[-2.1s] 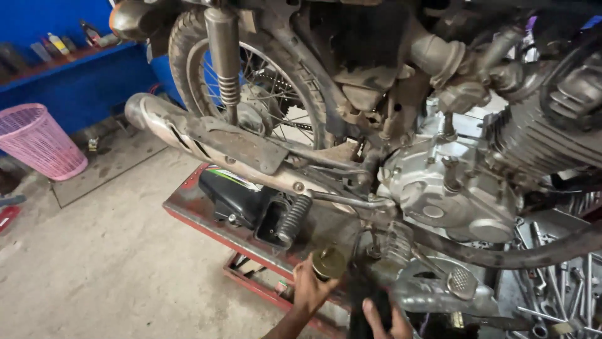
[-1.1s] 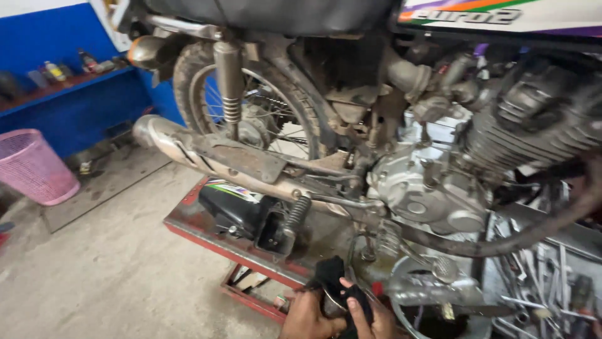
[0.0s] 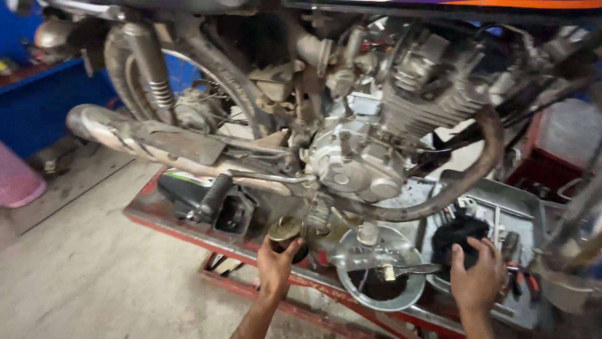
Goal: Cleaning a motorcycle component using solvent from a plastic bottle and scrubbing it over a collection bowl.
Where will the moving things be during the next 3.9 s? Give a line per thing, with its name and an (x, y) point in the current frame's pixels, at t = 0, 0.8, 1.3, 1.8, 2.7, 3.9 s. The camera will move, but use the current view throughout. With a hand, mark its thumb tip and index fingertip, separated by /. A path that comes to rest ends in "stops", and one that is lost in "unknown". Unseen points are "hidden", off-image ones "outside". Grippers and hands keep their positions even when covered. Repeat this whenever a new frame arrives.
cylindrical metal filter element: (286, 236) (233, 227) (262, 221) (304, 253) outside hidden
left hand: (300, 237)/(288, 230) (234, 221)/(253, 215) (269, 216)/(264, 217) (301, 256)/(302, 248) outside unknown

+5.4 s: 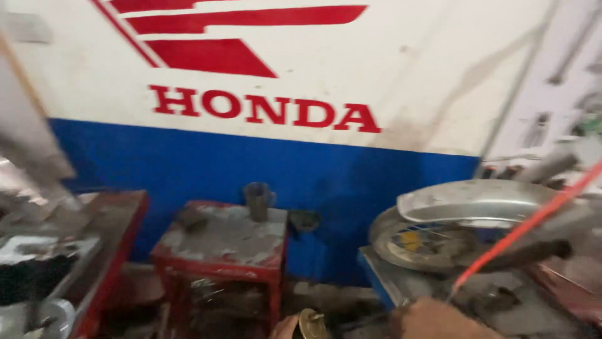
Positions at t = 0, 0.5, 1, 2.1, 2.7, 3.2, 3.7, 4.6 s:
cylindrical metal filter element: hidden outside outside (113, 250) (153, 220) (163, 211) (149, 208) (149, 231)
orange air blow gun: hidden hidden (182, 325) (157, 242) (186, 214) (189, 218) (188, 214) (182, 215)

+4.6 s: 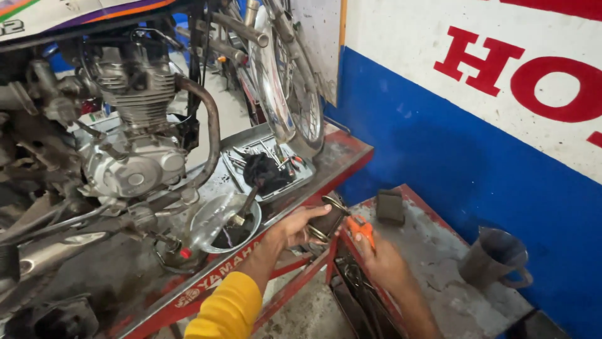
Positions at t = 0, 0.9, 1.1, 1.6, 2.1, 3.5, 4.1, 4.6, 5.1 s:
cylindrical metal filter element: (326, 219) (322, 228) (321, 226) (312, 214) (315, 212) (338, 217) (340, 227) (341, 229) (343, 223)
orange air blow gun: (362, 232) (342, 246) (345, 242) (327, 242) (355, 239) (374, 226) (372, 225) (367, 228) (374, 234)
left hand: (331, 208)/(335, 216) (329, 218)/(331, 221) (331, 221)/(331, 223) (317, 201)/(316, 212) (312, 194)/(328, 206) (341, 207)/(346, 208) (342, 207)/(346, 224) (356, 234)/(349, 232) (333, 236)/(350, 208)
right hand: (355, 241)/(351, 246) (345, 245)/(347, 262) (347, 240)/(351, 251) (333, 242)/(326, 246) (348, 246)/(352, 259) (369, 240)/(361, 245) (371, 230)/(366, 225) (366, 233)/(364, 232) (370, 237)/(364, 231)

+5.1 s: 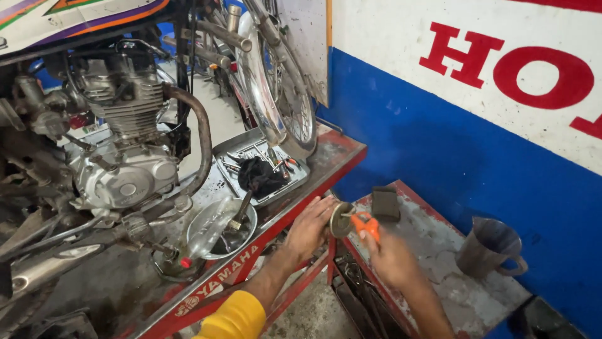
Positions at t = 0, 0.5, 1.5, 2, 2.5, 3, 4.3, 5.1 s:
cylindrical metal filter element: (337, 220) (340, 227) (347, 235) (346, 245) (337, 224) (340, 225) (336, 224) (330, 226)
orange air blow gun: (367, 229) (365, 233) (373, 239) (383, 240) (386, 236) (383, 243) (383, 241) (372, 246)
left hand: (328, 234)/(343, 205) (335, 231)/(357, 222) (355, 246)/(363, 240) (347, 253)/(356, 259) (347, 239)/(341, 211) (349, 242)/(343, 214) (344, 240)/(339, 217) (338, 240)/(333, 217)
right hand: (363, 232)/(358, 227) (359, 238)/(355, 241) (369, 239)/(365, 242) (378, 241)/(371, 241) (382, 242)/(381, 253) (375, 246)/(378, 260) (375, 244)/(372, 264) (363, 248)/(356, 253)

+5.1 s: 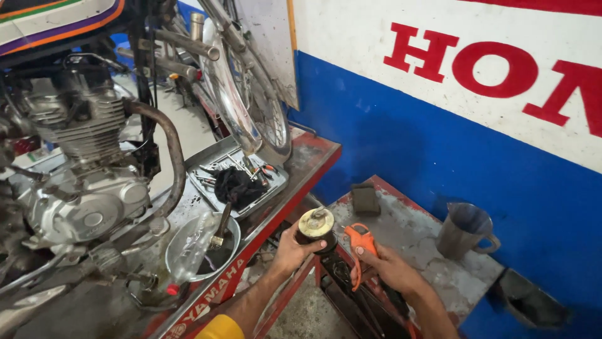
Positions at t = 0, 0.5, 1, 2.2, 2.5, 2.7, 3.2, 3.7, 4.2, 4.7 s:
cylindrical metal filter element: (317, 230) (302, 236) (296, 240) (300, 237) (307, 237) (313, 234) (325, 227) (334, 223) (349, 212) (371, 206)
orange air blow gun: (362, 244) (343, 256) (334, 263) (339, 256) (342, 251) (348, 247) (362, 246) (371, 246) (391, 238) (399, 250)
left hand: (327, 243)/(319, 220) (311, 249)/(306, 222) (305, 256)/(301, 228) (308, 252)/(305, 226) (312, 247)/(311, 224) (319, 246)/(318, 219) (330, 240)/(330, 215) (339, 237)/(338, 208) (357, 229)/(353, 198) (380, 223)/(373, 192)
right hand: (354, 247)/(347, 253) (335, 260)/(332, 269) (323, 265)/(326, 278) (331, 260)/(326, 263) (333, 255)/(335, 266) (338, 251)/(341, 272) (354, 250)/(355, 261) (363, 250)/(366, 266) (384, 244)/(394, 244) (395, 250)/(406, 255)

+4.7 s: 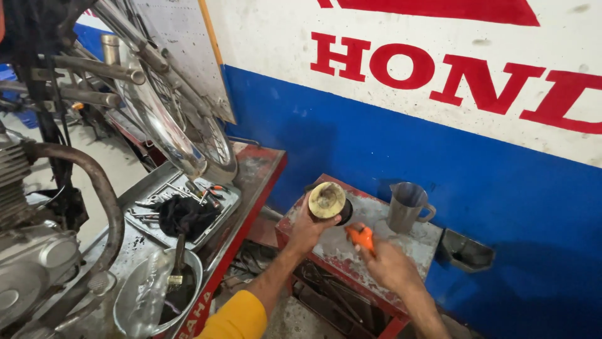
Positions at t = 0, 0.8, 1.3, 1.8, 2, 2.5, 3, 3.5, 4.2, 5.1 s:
cylindrical metal filter element: (329, 204) (323, 214) (310, 202) (313, 200) (315, 200) (319, 207) (328, 219) (302, 223) (265, 249) (222, 269)
orange air blow gun: (362, 239) (362, 235) (345, 223) (346, 225) (339, 238) (362, 218) (363, 220) (332, 218) (281, 251) (282, 232)
left hand: (341, 218)/(327, 191) (330, 209)/(327, 203) (314, 193)/(319, 197) (313, 188)/(319, 192) (315, 185)/(324, 191) (318, 191)/(328, 194) (333, 217)/(324, 208) (299, 224)/(309, 209) (275, 254)/(276, 250) (235, 276)/(216, 263)
right hand: (359, 240)/(368, 242) (357, 233)/(362, 239) (342, 229)/(345, 228) (343, 233)/(345, 232) (336, 243)/(342, 252) (356, 222)/(356, 222) (357, 223)/(353, 223) (328, 230)/(332, 235) (282, 254)/(283, 257) (278, 237)/(288, 248)

